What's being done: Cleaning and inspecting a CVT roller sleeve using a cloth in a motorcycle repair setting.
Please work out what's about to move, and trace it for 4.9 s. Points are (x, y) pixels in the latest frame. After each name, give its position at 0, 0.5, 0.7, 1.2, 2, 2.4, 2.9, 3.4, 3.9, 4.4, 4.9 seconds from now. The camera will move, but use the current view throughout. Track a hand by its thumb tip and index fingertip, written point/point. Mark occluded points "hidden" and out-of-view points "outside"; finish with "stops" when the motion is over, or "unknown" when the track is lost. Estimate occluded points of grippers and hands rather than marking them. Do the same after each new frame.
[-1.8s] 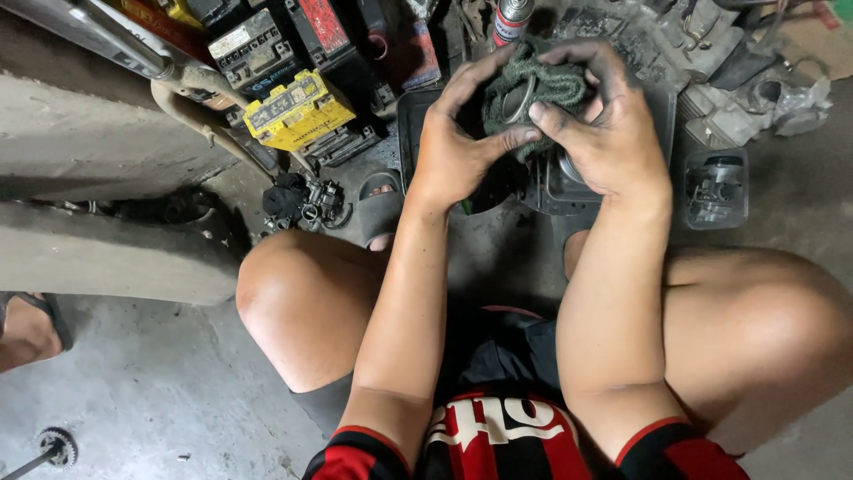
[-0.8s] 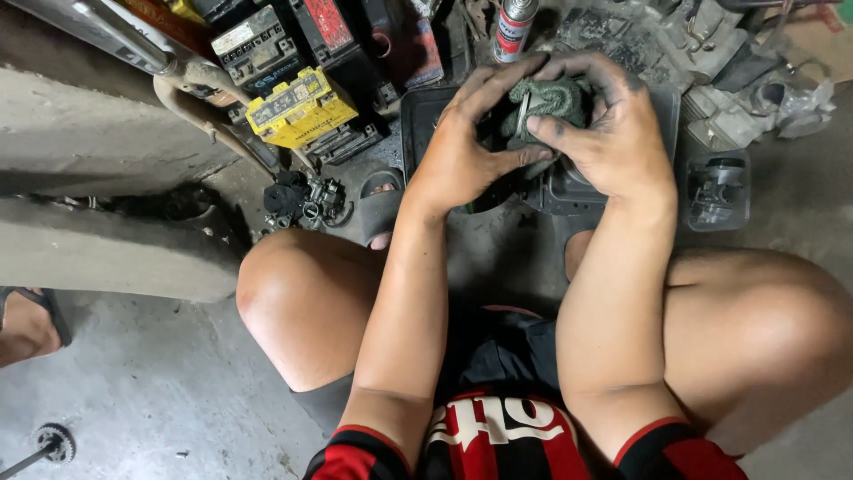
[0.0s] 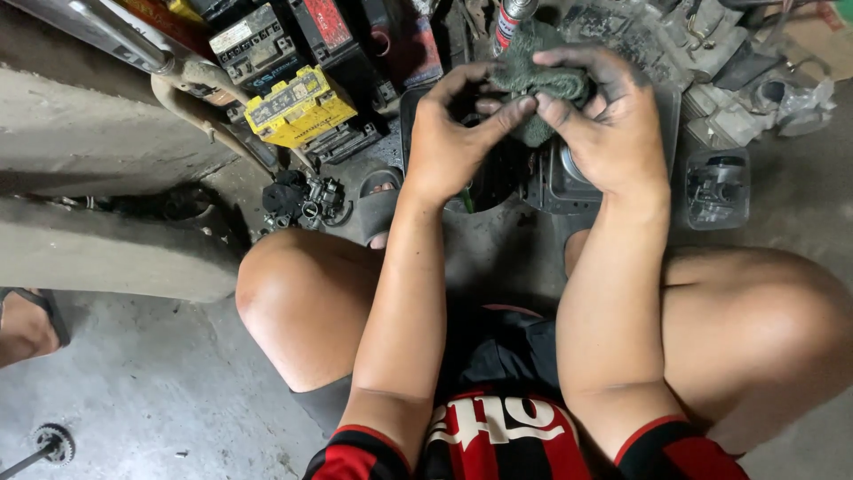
silver flanged metal sleeve: (522, 103) (523, 111) (523, 107) (522, 90) (526, 92) (517, 90) (529, 91) (542, 106) (530, 93) stops
dark green cloth: (544, 83) (540, 90) (541, 91) (543, 96) (573, 71) (554, 84) (568, 81) (571, 101) (569, 79) (565, 78) (560, 84)
left hand: (527, 110)/(505, 73) (523, 130)/(500, 67) (527, 131)/(496, 62) (523, 117)/(490, 67) (521, 128)/(489, 62) (522, 124)/(489, 57) (523, 124)/(498, 61) (536, 143)/(525, 74) (533, 137)/(505, 54) (533, 129)/(500, 48) (531, 129)/(502, 65)
right hand: (538, 109)/(548, 61) (531, 115)/(547, 85) (536, 102)/(551, 75) (550, 71)/(561, 46) (599, 47)/(611, 23) (535, 92)/(554, 54) (537, 86)/(571, 49) (560, 74)/(591, 44) (535, 86)/(567, 51) (527, 92)/(565, 62) (537, 83)/(561, 52)

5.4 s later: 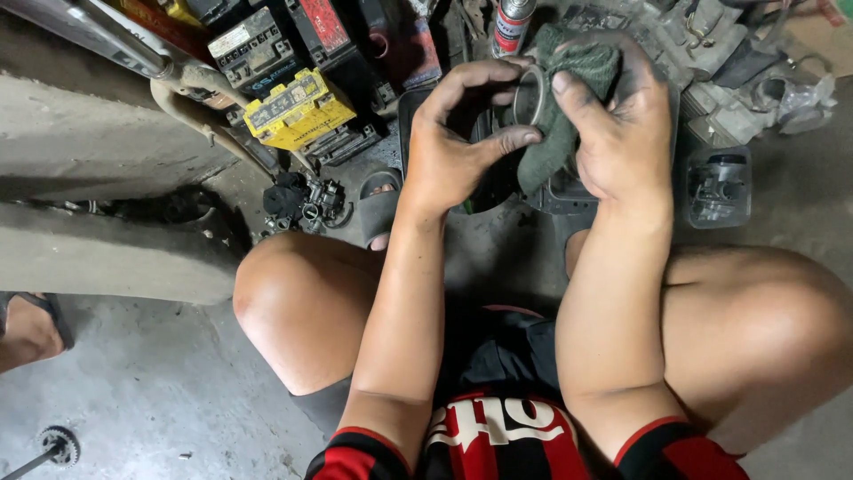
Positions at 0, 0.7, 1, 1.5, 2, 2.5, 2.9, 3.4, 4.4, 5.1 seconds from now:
dark green cloth: (566, 88) (571, 75) (567, 75) (561, 77) (574, 90) (575, 81) (570, 87) (573, 81) (575, 68) (575, 72)
left hand: (541, 139)/(515, 74) (535, 139)/(507, 59) (527, 139)/(510, 59) (519, 129)/(506, 57) (548, 152)/(532, 67) (549, 147)/(521, 67) (545, 154)/(524, 67) (549, 156)/(513, 46) (548, 157)/(525, 46) (553, 157)/(516, 55)
right hand: (562, 86)/(580, 43) (550, 84)/(581, 37) (551, 80)/(579, 36) (539, 100)/(551, 49) (561, 98)/(575, 62) (543, 113)/(568, 64) (553, 105)/(564, 63) (540, 114)/(575, 67) (551, 95)/(577, 36) (550, 99)/(574, 56)

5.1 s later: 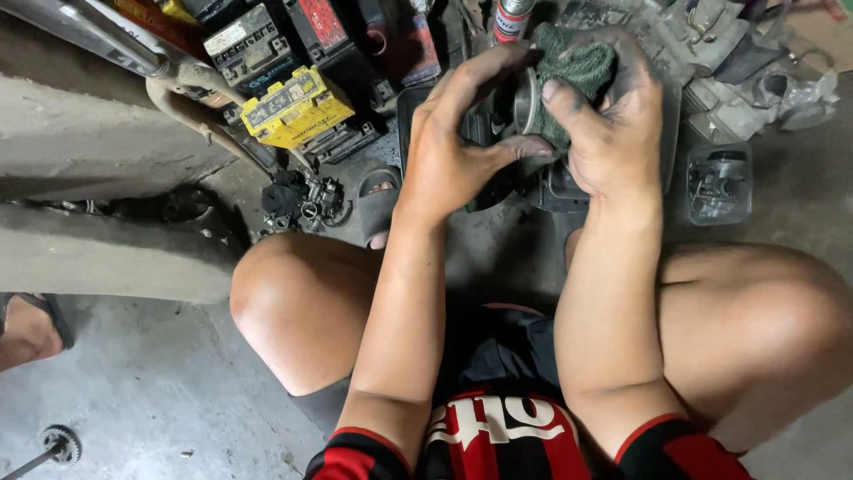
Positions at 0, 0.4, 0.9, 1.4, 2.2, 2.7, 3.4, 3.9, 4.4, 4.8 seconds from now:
dark green cloth: (573, 71) (571, 69) (565, 74) (575, 69) (579, 80) (601, 78) (552, 92) (572, 76) (563, 87) (568, 103)
left hand: (551, 157)/(514, 54) (545, 141)/(484, 45) (540, 151)/(489, 44) (536, 138)/(492, 42) (529, 133)/(506, 57) (528, 133)/(489, 67) (518, 132)/(493, 81) (521, 133)/(500, 77) (524, 140)/(512, 86) (533, 147)/(524, 80)
right hand: (548, 98)/(572, 55) (548, 102)/(595, 61) (548, 98)/(598, 70) (557, 68)/(596, 43) (550, 80)/(584, 46) (597, 43)/(624, 17) (579, 99)/(563, 62) (585, 67)/(611, 57) (557, 103)/(560, 57) (546, 106)/(546, 72)

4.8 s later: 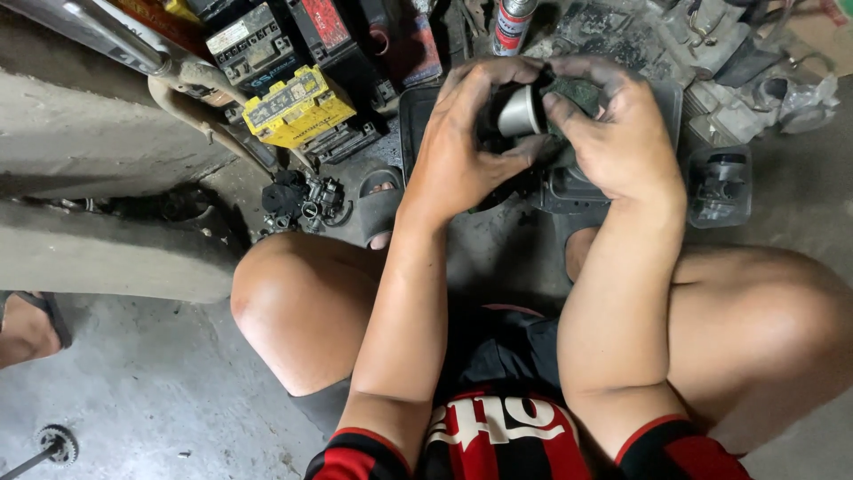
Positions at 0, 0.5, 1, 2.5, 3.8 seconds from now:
silver flanged metal sleeve: (521, 112) (513, 119) (519, 93) (509, 110) (503, 128)
dark green cloth: (572, 103) (567, 109) (560, 71) (535, 78) (521, 91)
left hand: (536, 146)/(529, 78) (534, 159)/(532, 81) (537, 133)/(487, 28) (533, 161)/(476, 26) (529, 166)/(491, 38)
right hand: (550, 105)/(550, 71) (547, 109)/(557, 83) (559, 96)/(574, 55) (535, 106)/(545, 69) (542, 127)/(523, 87)

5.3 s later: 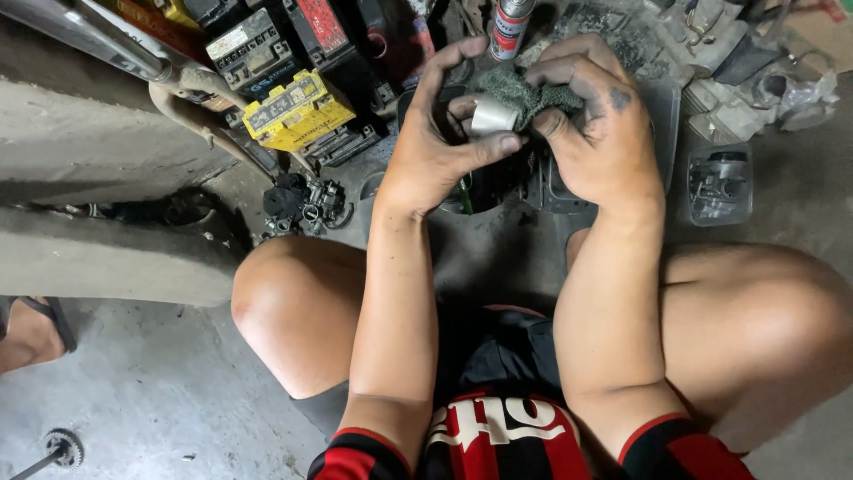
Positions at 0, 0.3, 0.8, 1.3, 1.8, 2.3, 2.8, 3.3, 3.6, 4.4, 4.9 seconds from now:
silver flanged metal sleeve: (496, 116) (494, 119) (490, 121) (488, 117) (489, 110) (485, 108) (485, 112) (507, 68) (502, 69) (479, 57) (484, 53)
dark green cloth: (525, 93) (526, 92) (522, 94) (521, 91) (522, 92) (522, 93) (522, 86) (552, 72) (546, 70) (538, 88) (521, 89)
left hand: (514, 149)/(478, 46) (513, 163)/(474, 39) (514, 166)/(459, 34) (507, 163)/(460, 42) (504, 138)/(468, 46) (500, 138)/(470, 43) (504, 157)/(462, 52) (501, 105)/(459, 60) (503, 101)/(478, 62) (480, 82)/(454, 60) (488, 86)/(458, 57)
right hand: (516, 121)/(528, 86) (519, 114)/(528, 82) (512, 119)/(523, 89) (510, 112)/(526, 80) (507, 114)/(520, 80) (515, 113)/(520, 82) (513, 105)/(521, 71) (540, 78)/(554, 49) (527, 76)/(547, 47) (556, 72)/(572, 68) (535, 92)/(531, 53)

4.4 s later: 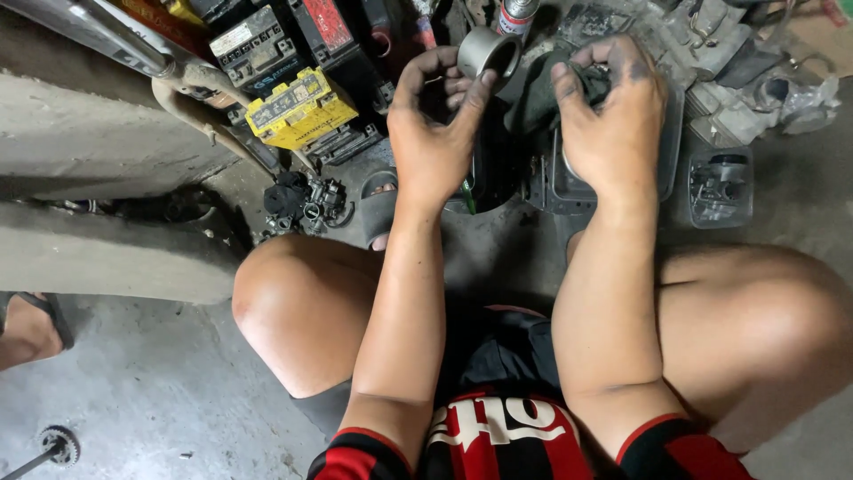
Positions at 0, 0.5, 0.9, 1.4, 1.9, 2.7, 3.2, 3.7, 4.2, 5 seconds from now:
silver flanged metal sleeve: (488, 56) (494, 51) (505, 46) (517, 55) (514, 57) (536, 70) (546, 72) (553, 92) (551, 103) (556, 96)
dark green cloth: (546, 88) (529, 89) (530, 96) (530, 118) (529, 120) (550, 150) (532, 51) (532, 63) (526, 75) (531, 75)
left hand: (489, 81)/(463, 58) (496, 85)/(467, 55) (502, 85)/(474, 53) (510, 93)/(478, 57) (504, 97)/(475, 52) (523, 113)/(499, 64) (541, 109)/(506, 55) (547, 116)/(498, 71) (530, 118)/(486, 23) (552, 135)/(486, 18)
right hand: (565, 72)/(581, 68) (543, 92)/(540, 53) (527, 84)/(541, 55) (534, 81)/(553, 64) (537, 80)/(561, 65) (552, 100)/(546, 70) (553, 89)/(561, 46) (534, 81)/(572, 73) (526, 84)/(552, 80) (547, 87)/(558, 66)

